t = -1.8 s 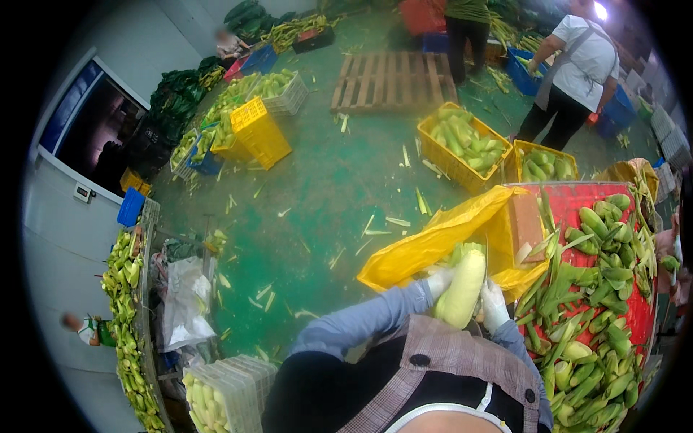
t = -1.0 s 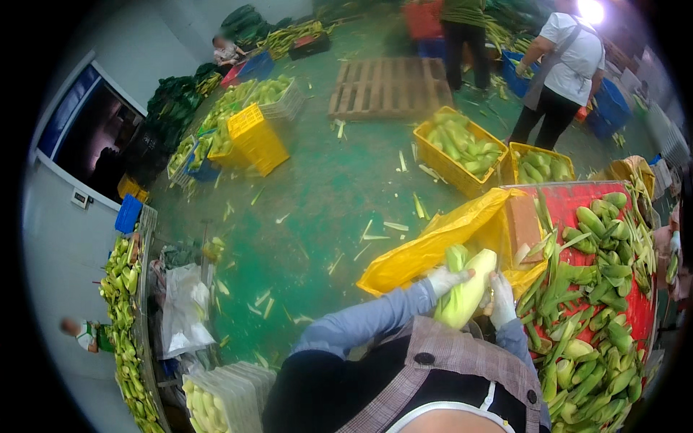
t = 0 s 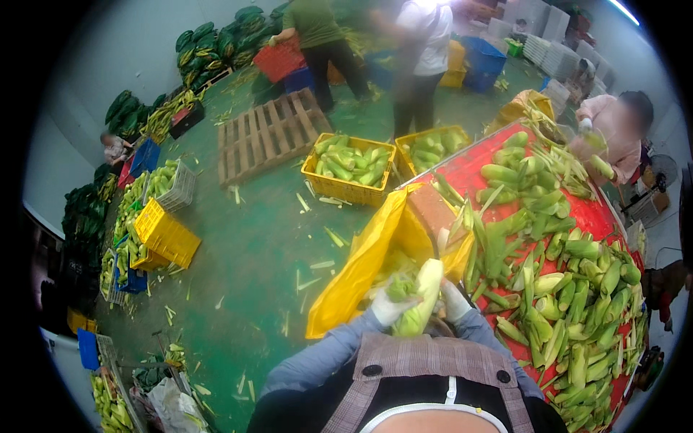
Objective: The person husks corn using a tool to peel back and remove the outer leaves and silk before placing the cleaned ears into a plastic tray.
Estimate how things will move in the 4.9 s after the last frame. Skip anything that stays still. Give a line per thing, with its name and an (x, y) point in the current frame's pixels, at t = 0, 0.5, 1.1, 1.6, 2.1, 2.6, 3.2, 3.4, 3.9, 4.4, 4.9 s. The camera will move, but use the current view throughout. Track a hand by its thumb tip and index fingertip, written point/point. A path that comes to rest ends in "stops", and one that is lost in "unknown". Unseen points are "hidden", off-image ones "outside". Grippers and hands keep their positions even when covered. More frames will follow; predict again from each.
ear of corn: (421, 297) (421, 288) (456, 244) (458, 211) (438, 235) (463, 239) (393, 277) (389, 288) (397, 294) (395, 296) (395, 274)
small curved knife: hidden hidden hidden hidden (465, 220) (447, 236) (429, 252) (404, 271) (398, 283) (422, 276) (450, 267)
bunch of corn husk leaves: (403, 287) (408, 290) (412, 271) (397, 234) (404, 230) (398, 240) (422, 245) stops
left hand: (422, 299)/(416, 289) (421, 299)/(419, 280) (429, 280)/(428, 265) (374, 242)/(362, 234) (428, 264)/(426, 247) (410, 274)/(415, 247) (405, 274)/(402, 255) (402, 280)/(401, 267) (410, 298)/(410, 281) (401, 307)/(401, 279) (388, 242)/(411, 244)
right hand: (445, 278)/(426, 280) (443, 262)/(425, 266) (478, 225)/(464, 224) (468, 203)/(483, 196) (434, 240)/(457, 215) (487, 222)/(479, 225) (430, 265)/(433, 255) (421, 285)/(422, 276) (418, 292)/(421, 286) (472, 288)/(474, 287) (446, 285)/(444, 264)

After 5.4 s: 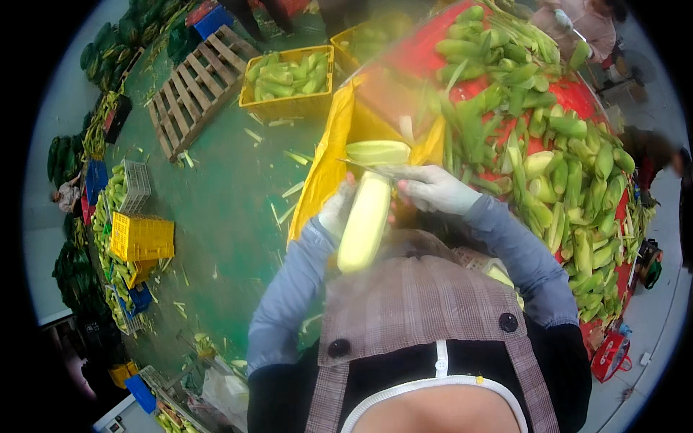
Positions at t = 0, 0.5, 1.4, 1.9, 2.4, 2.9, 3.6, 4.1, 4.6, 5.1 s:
ear of corn: (365, 222) (349, 234) (367, 214) (362, 205) (355, 227) (382, 186) (369, 220) (365, 231) (373, 221) (472, 276)
small curved knife: (379, 170) (374, 162) (411, 122) (392, 154) (383, 142) (374, 132) (370, 208) (375, 219) (410, 207) (412, 218)
left hand: (354, 178)/(388, 187) (348, 196)/(368, 198) (354, 177)/(383, 177) (343, 183)/(362, 167) (340, 183)/(379, 190) (404, 237)/(380, 173) (383, 238)/(373, 202) (371, 253)/(363, 218) (378, 244)/(380, 194) (459, 286)/(492, 260)
right hand: (400, 186)/(382, 172) (403, 178)/(384, 169) (405, 138)/(406, 119) (393, 172)/(381, 146) (384, 164)/(372, 145) (396, 152)/(372, 159) (397, 216)/(392, 198) (389, 214)/(385, 203) (414, 225)/(420, 217) (480, 267)/(462, 260)

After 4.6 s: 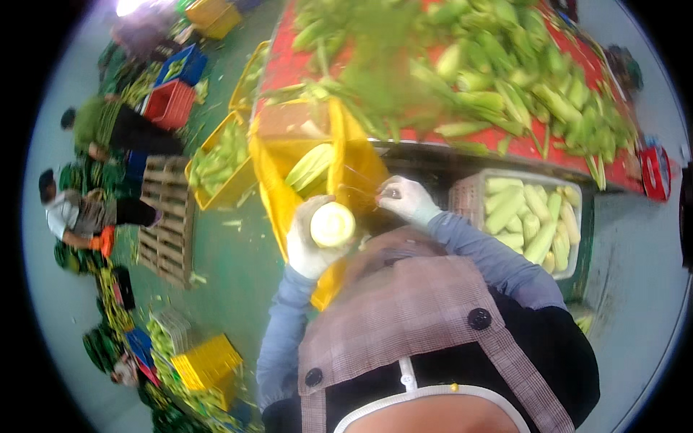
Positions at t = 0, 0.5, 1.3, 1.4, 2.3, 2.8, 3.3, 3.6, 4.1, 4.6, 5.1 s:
ear of corn: (332, 225) (419, 211) (372, 220) (369, 223) (357, 242) (363, 242) (395, 212) (427, 218) (491, 205) (464, 207) (466, 232)
small curved knife: (368, 189) (373, 198) (381, 214) (374, 221) (366, 238) (390, 226) (458, 218) (492, 214) (536, 208) (511, 201) (478, 149)
left hand: (351, 240)/(322, 200) (454, 224)/(465, 179) (394, 240)/(388, 208) (385, 245)/(380, 212) (364, 264)/(358, 230) (376, 262)/(372, 231) (430, 225)/(445, 186) (467, 248)/(490, 221) (484, 195)/(484, 195) (463, 225)/(463, 211) (471, 142)/(470, 146)
right hand: (381, 201)/(384, 191) (465, 193)/(448, 198) (408, 214)/(405, 205) (401, 217)/(398, 209) (374, 224)/(373, 215) (394, 213)/(395, 210) (440, 184)/(422, 200) (474, 201)/(456, 196) (528, 206)/(510, 205) (496, 205)/(495, 201) (495, 233)/(505, 216)

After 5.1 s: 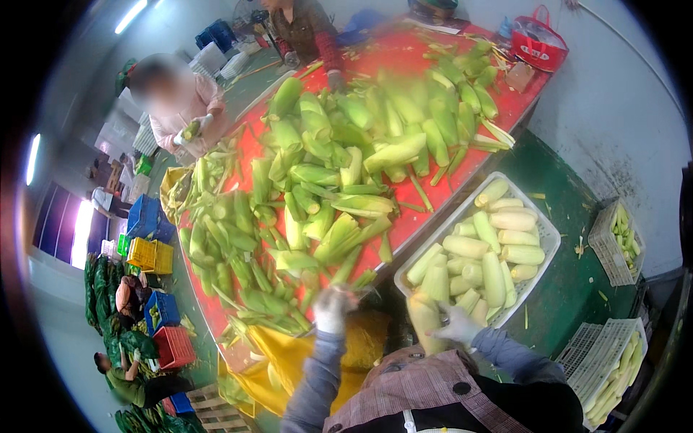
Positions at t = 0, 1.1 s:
ear of corn: (428, 323) (476, 325)
left hand: (343, 294)/(348, 293) (379, 365)/(376, 359)
right hand: (428, 332)/(434, 300) (523, 235)/(528, 220)

